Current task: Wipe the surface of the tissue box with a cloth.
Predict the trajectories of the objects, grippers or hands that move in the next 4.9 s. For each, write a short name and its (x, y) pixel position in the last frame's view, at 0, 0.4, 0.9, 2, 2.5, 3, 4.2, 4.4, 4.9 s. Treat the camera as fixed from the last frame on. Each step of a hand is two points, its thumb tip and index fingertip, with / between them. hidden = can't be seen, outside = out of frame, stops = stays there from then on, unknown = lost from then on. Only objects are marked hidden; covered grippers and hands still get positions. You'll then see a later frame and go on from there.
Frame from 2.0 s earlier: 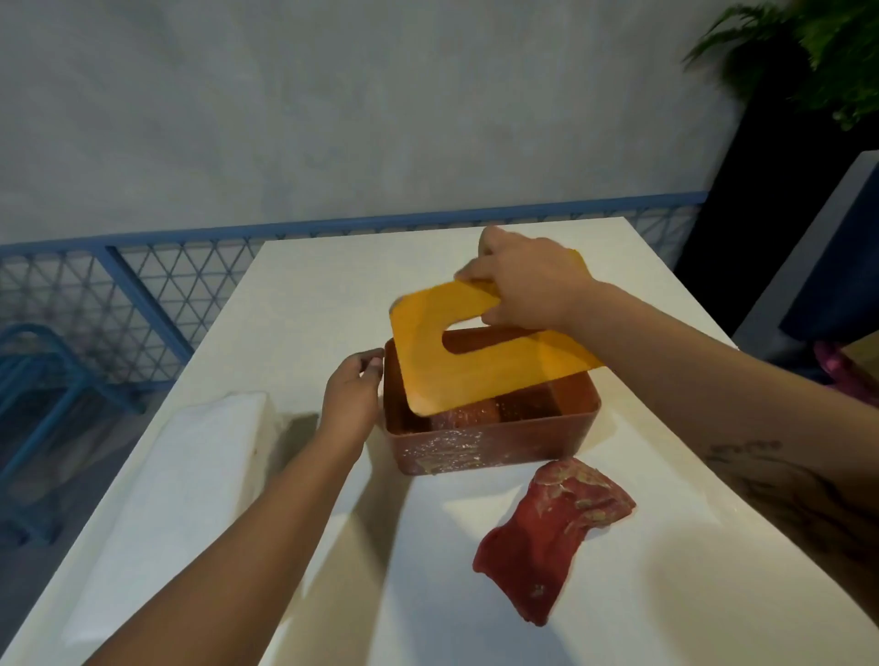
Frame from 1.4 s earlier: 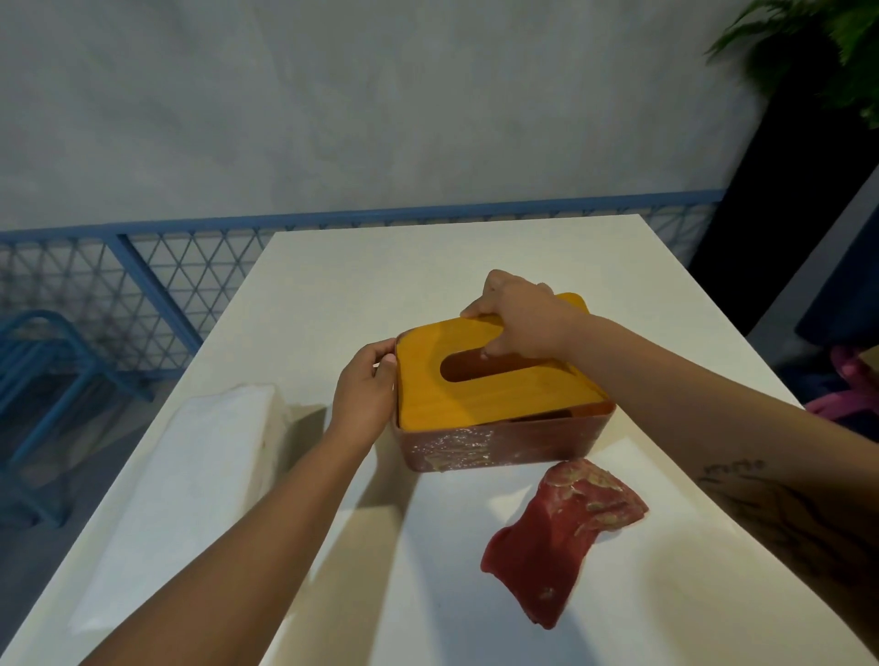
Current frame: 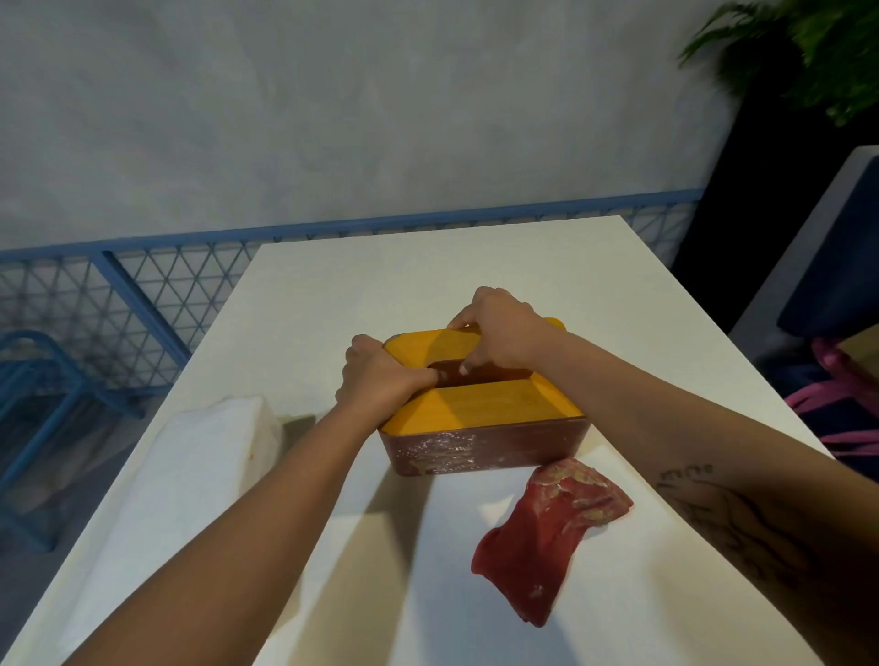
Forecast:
brown tissue box base: (485, 439) (483, 441) (479, 436) (477, 430) (466, 430) (490, 425) (473, 430) stops
red cloth: (547, 534) (547, 534) (547, 534) (543, 527) (527, 476) (427, 480) (558, 497) (559, 477) (530, 467)
left hand: (444, 371)/(380, 345) (439, 372)/(383, 348) (436, 370)/(379, 346) (439, 367)/(383, 339) (438, 371)/(399, 339) stops
right hand: (451, 365)/(447, 319) (462, 356)/(462, 300) (598, 379)/(589, 358) (565, 504)/(569, 487) (532, 454)/(532, 445) (421, 461)/(420, 461) (550, 486)/(588, 467) (550, 473)/(569, 454) (524, 466)/(533, 454)

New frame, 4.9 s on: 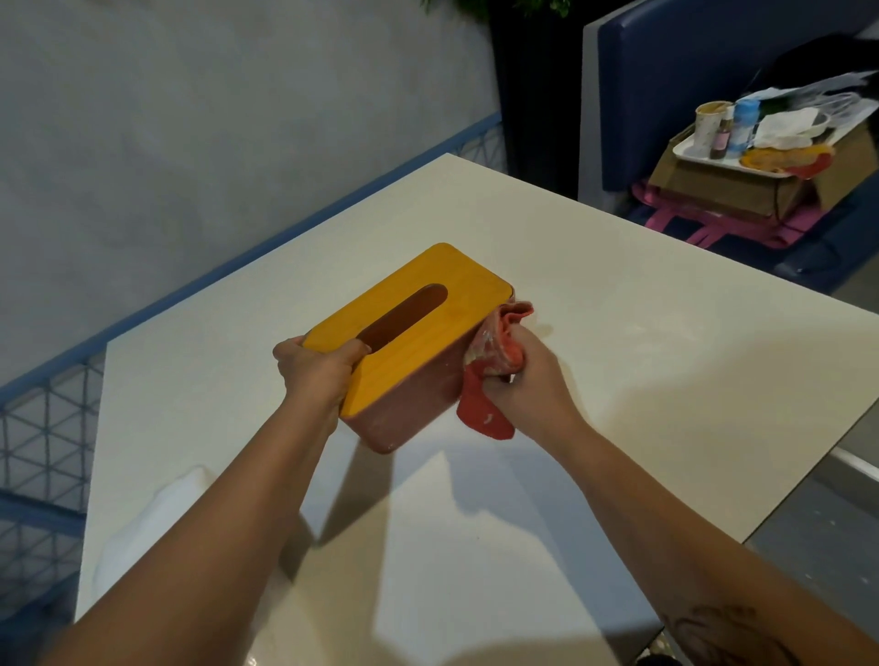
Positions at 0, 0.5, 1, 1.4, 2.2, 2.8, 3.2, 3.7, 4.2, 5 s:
brown tissue box base: (422, 382) (439, 366) (426, 378) (419, 377) (445, 356) (427, 376) (425, 381) (484, 343) (442, 370) (408, 391)
red cloth: (489, 367) (401, 420) (486, 420) (508, 353) (420, 411) (593, 348) (538, 310) (435, 376) (368, 444) (473, 372)
right hand: (485, 372)/(486, 356) (400, 441)/(398, 441) (492, 426)/(483, 385) (500, 362)/(512, 341) (409, 421)/(406, 439) (563, 345)/(563, 344) (509, 324)/(503, 324) (410, 394)/(403, 384) (354, 468)/(342, 468) (438, 375)/(440, 360)

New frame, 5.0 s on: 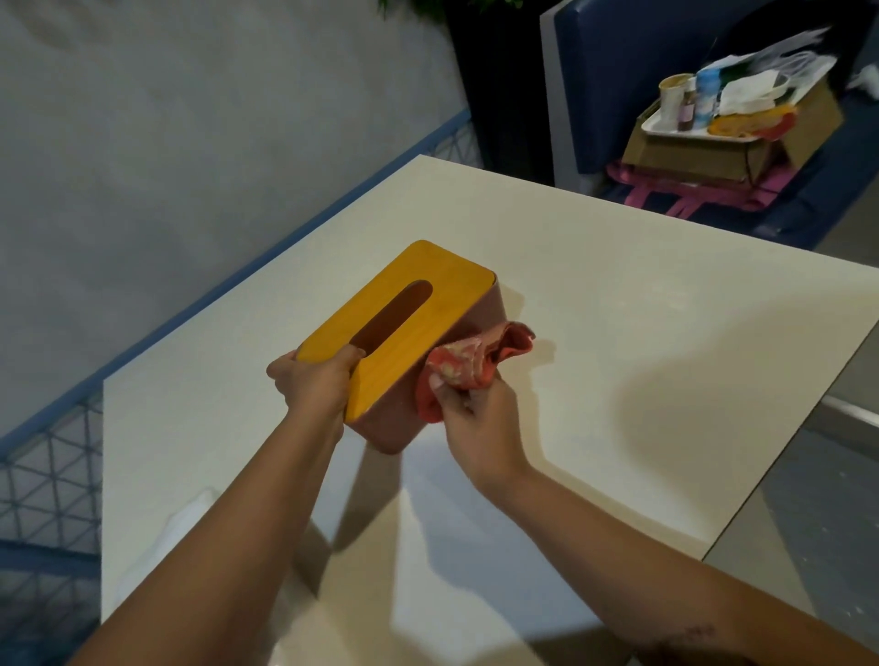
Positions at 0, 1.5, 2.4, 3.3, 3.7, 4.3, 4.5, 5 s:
brown tissue box base: (407, 391) (417, 377) (416, 378) (421, 372) (427, 376) (397, 396) stops
red cloth: (467, 364) (496, 367) (516, 387) (408, 464) (552, 374) (705, 259) (752, 234) (803, 174)
left hand: (359, 346)/(301, 353) (357, 345)/(299, 351) (356, 345)/(298, 352) (356, 343)/(295, 354) (363, 343)/(300, 351) (517, 257)/(468, 243) (755, 213)/(710, 203) (798, 231)/(795, 224)
right hand: (433, 371)/(433, 356) (466, 375)/(457, 386) (485, 386)/(479, 389) (389, 476)/(381, 459) (543, 391)/(526, 375) (679, 260)/(674, 243) (723, 233)/(709, 239) (749, 195)/(815, 186)

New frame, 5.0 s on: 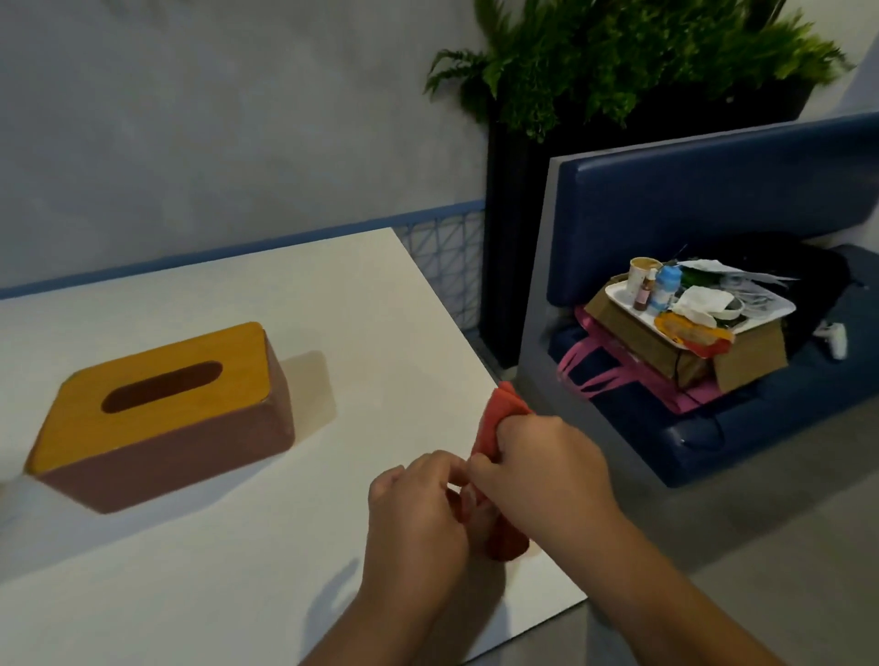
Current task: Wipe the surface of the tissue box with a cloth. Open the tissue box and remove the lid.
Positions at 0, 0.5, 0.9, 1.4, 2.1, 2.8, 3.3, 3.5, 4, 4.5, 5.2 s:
yellow slotted tissue box lid: (161, 393) (161, 393) (161, 393) (161, 393) (161, 393) (161, 393) (174, 389) (192, 388) (197, 381) (219, 317) (428, 361)
brown tissue box base: (176, 449) (176, 449) (176, 449) (176, 449) (176, 449) (176, 449) (184, 455) (189, 455) (172, 463) (152, 422) (152, 422)
red cloth: (493, 446) (460, 482) (466, 476) (475, 483) (473, 491) (446, 481) stops
left hand: (496, 491)/(489, 485) (443, 480)/(453, 476) (443, 460)/(456, 446) (448, 485)/(459, 479) (506, 589)/(464, 521) (337, 454)/(313, 414) outside/(20, 415) (12, 438)/(36, 413) (22, 432)/(43, 408) (14, 442)/(29, 413) (268, 392)/(258, 372)
right hand: (467, 436)/(502, 462) (431, 421)/(470, 454) (476, 453)/(478, 479) (490, 453)/(488, 443) (481, 470)/(464, 443) (386, 458)/(372, 398) (142, 412)/(150, 385) (113, 411)/(147, 399) (101, 408)/(118, 389) (123, 324)/(132, 323) (371, 363)/(373, 366)

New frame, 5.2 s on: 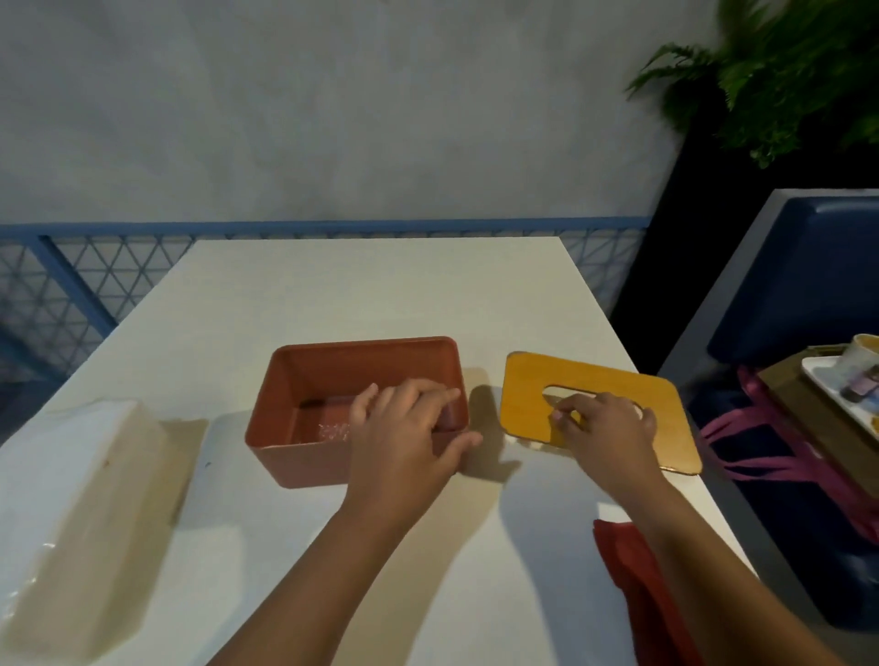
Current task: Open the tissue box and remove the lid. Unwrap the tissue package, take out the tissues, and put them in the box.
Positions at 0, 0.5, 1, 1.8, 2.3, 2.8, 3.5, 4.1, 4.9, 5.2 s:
yellow slotted tissue box lid: (599, 409) (588, 428) (584, 431) (558, 430) stops
brown tissue box base: (350, 409) (356, 411) (362, 413) (375, 411) (383, 408) stops
plastic-wrapped white tissue pack: (69, 519) (69, 519) (69, 519) (69, 519) (69, 519) (88, 531) (57, 465) (5, 484) (24, 476) outside
left hand: (477, 429)/(460, 398) (468, 424)/(469, 421) (477, 413)/(472, 406) (377, 428)/(386, 388) outside outside outside outside outside outside
right hand: (559, 407)/(554, 407) (554, 428)/(555, 427) (554, 436)/(552, 425) (437, 381)/(440, 364) (134, 445)/(148, 422) (99, 442)/(124, 473) (59, 493)/(52, 429) outside outside outside

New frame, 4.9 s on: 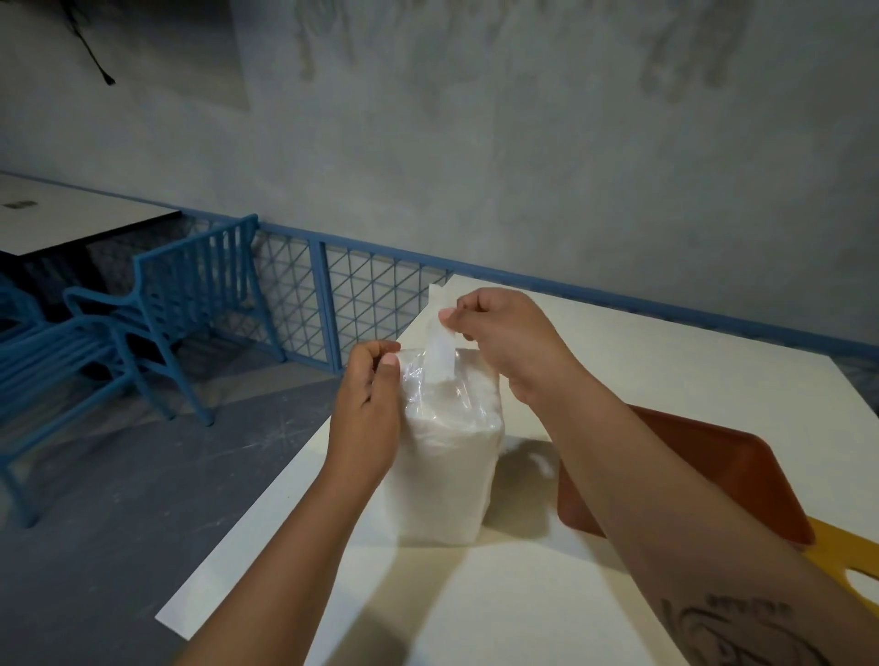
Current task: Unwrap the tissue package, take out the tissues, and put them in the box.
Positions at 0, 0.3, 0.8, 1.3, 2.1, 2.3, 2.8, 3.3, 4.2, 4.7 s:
plastic-wrapped white tissue pack: (445, 439) (437, 450) (446, 443) (460, 469) (435, 482) (424, 493) (419, 511) (424, 511) (424, 507) (418, 517)
left hand: (385, 350)/(400, 344) (394, 365)/(400, 364) (453, 399)/(441, 350) (444, 417)/(445, 375) (344, 420)/(391, 420) (331, 445)/(383, 379) (345, 456)/(365, 428) (378, 481)/(387, 410) (386, 453)/(380, 414) (402, 450)/(384, 426)
right hand: (438, 310)/(444, 322) (415, 407)/(423, 413) (476, 497)/(438, 482) (461, 390)/(461, 383) (554, 427)/(511, 391) (539, 437)/(474, 442) (405, 459)/(400, 408) (450, 448)/(414, 406) (424, 427)/(424, 404) (442, 442)/(438, 445)

